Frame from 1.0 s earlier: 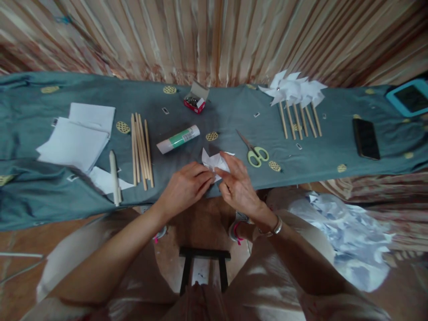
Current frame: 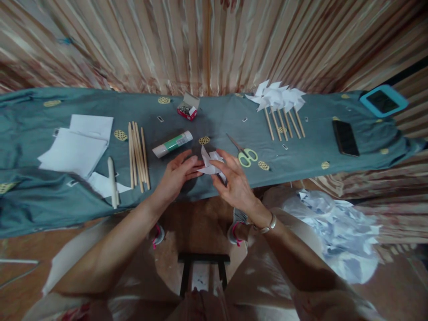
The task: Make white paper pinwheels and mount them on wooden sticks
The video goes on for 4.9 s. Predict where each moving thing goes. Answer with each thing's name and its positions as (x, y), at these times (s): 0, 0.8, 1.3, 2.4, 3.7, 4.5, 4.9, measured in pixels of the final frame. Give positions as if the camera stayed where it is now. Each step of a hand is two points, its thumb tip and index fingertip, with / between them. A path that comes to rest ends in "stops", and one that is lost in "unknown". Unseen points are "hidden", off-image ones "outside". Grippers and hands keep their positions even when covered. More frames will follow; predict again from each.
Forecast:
white paper pinwheel: (210, 163) (208, 162) (207, 159) (198, 156) (199, 155) (198, 153) (188, 148)
left hand: (198, 156)/(194, 151) (207, 165)/(195, 148) (209, 167)/(206, 157) (201, 161)/(199, 158) (202, 158)/(200, 156) (201, 157)/(199, 155) (191, 150)/(189, 150)
right hand: (215, 175)/(208, 162) (218, 170)/(216, 157) (214, 168)/(212, 168) (204, 168)/(204, 170) (208, 163)/(206, 167) (205, 164)/(204, 167) (217, 153)/(215, 156)

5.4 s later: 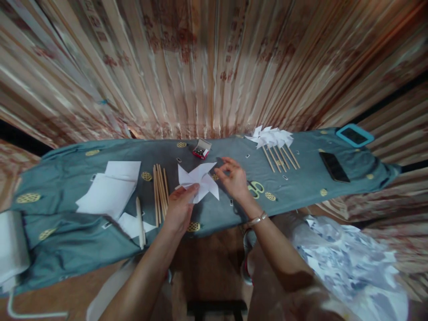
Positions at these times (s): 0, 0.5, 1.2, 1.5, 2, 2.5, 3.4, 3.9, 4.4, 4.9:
white paper pinwheel: (199, 182) (197, 183) (197, 184) (188, 181) (188, 182) (205, 183) (220, 184) stops
metal thumbtack: hidden hidden hidden hidden hidden (238, 168) (228, 190) (224, 190) stops
left hand: (203, 185)/(199, 185) (201, 185)/(199, 186) (200, 187)/(198, 187) (193, 184)/(189, 183) (191, 184)/(187, 185) (208, 187)/(204, 186) (222, 188)/(219, 187) stops
right hand: (217, 169)/(218, 173) (214, 136)/(210, 137) (212, 150)/(210, 152) (214, 153)/(210, 153) (217, 154)/(214, 155) (236, 168)/(236, 170) (232, 194)/(226, 194) (226, 192)/(225, 193) stops

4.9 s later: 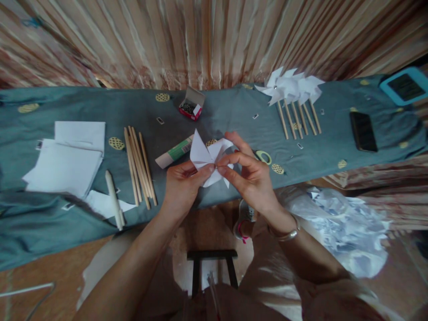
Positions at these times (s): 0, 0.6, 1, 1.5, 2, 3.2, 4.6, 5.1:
metal thumbtack: (216, 166) (226, 159) (231, 158) (224, 162) (217, 165) (218, 167) hidden hidden
right hand: (219, 168)/(219, 169) (227, 161)/(228, 161) (231, 159)/(233, 158) unknown

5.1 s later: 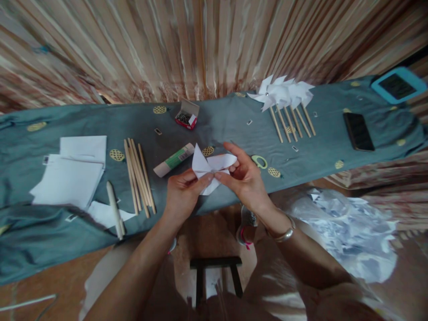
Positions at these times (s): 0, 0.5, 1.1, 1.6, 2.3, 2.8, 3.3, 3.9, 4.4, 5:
white paper pinwheel: (212, 170) (211, 170) (212, 170) (212, 169) (211, 169) (211, 169) (210, 169) (209, 169) (206, 167) (202, 167)
metal thumbtack: hidden hidden hidden (212, 171) (211, 170) (211, 170) (211, 170) (209, 170) (206, 168) (202, 169)
left hand: (215, 175)/(213, 171) (213, 174)/(211, 171) (213, 174)/(211, 171) (213, 174)/(210, 176) (213, 173)/(210, 168) (212, 171)/(208, 167) (213, 173)/(209, 168) (212, 171)/(207, 168) (207, 169)/(202, 164) (205, 170)/(199, 166)
right hand: (215, 174)/(222, 146) (213, 173)/(221, 147) (213, 173)/(221, 148) (213, 173)/(219, 150) (212, 172)/(218, 151) (215, 169)/(219, 149) (212, 172)/(219, 152) (209, 172)/(214, 158) (211, 167)/(213, 155) (200, 172)/(204, 170)

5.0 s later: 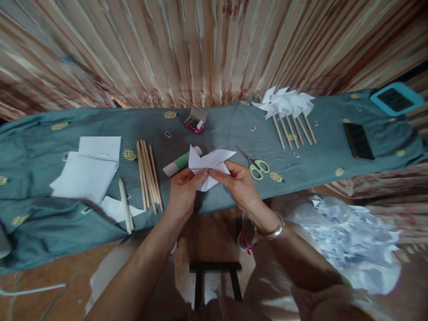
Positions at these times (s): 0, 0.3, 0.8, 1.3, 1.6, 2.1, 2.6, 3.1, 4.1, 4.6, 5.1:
white paper pinwheel: (210, 168) (207, 167) (211, 161) (216, 160) (217, 160) (216, 160) (220, 159) (229, 179) (229, 206) stops
wooden stick: (156, 177) (156, 177) (156, 177) (156, 177) (156, 177) (155, 180) (148, 169) (197, 193) (217, 217) stops
metal thumbtack: (210, 169) (207, 170) (211, 162) (216, 161) (217, 162) (216, 161) (220, 160) (231, 181) hidden hidden hidden
left hand: (213, 170)/(207, 167) (210, 170)/(205, 167) (162, 159)/(188, 161) (156, 167)/(157, 159) (156, 169)/(156, 161) (158, 169)/(156, 171) (147, 161)/(146, 163) (204, 185)/(202, 185) (220, 215)/(218, 219) (222, 215)/(219, 219) (222, 219)/(219, 222)
right hand: (208, 172)/(211, 170) (206, 172)/(208, 170) (210, 165)/(212, 160) (216, 164)/(218, 159) (218, 165)/(218, 159) (216, 165)/(217, 160) (221, 164)/(221, 158) (233, 185)/(232, 176) (233, 207)/(231, 208) (233, 203)/(231, 202) (235, 206)/(232, 205)

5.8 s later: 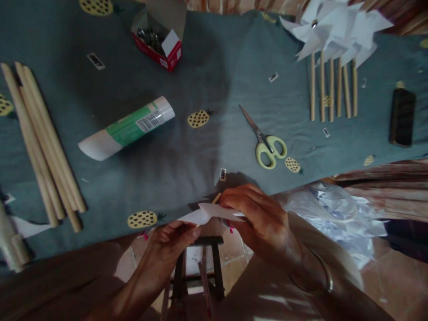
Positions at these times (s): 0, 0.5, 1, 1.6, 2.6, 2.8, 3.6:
white paper pinwheel: (211, 213) (210, 211) (215, 206) (212, 195) (210, 201) (212, 208) (212, 211)
wooden stick: (200, 225) (200, 224) (199, 226) (195, 259) (202, 280) (200, 281) (204, 276)
left hand: (203, 227)/(201, 227) (204, 228)/(201, 228) (205, 229)/(199, 229) (210, 240)/(204, 236) (223, 269)/(213, 238) (221, 265)/(211, 238) (224, 272)/(214, 240)
right hand: (227, 211)/(219, 209) (226, 210)/(220, 207) (222, 204)/(217, 203) (218, 196)/(224, 201) (219, 194)/(229, 198) (221, 199)/(230, 206) unknown

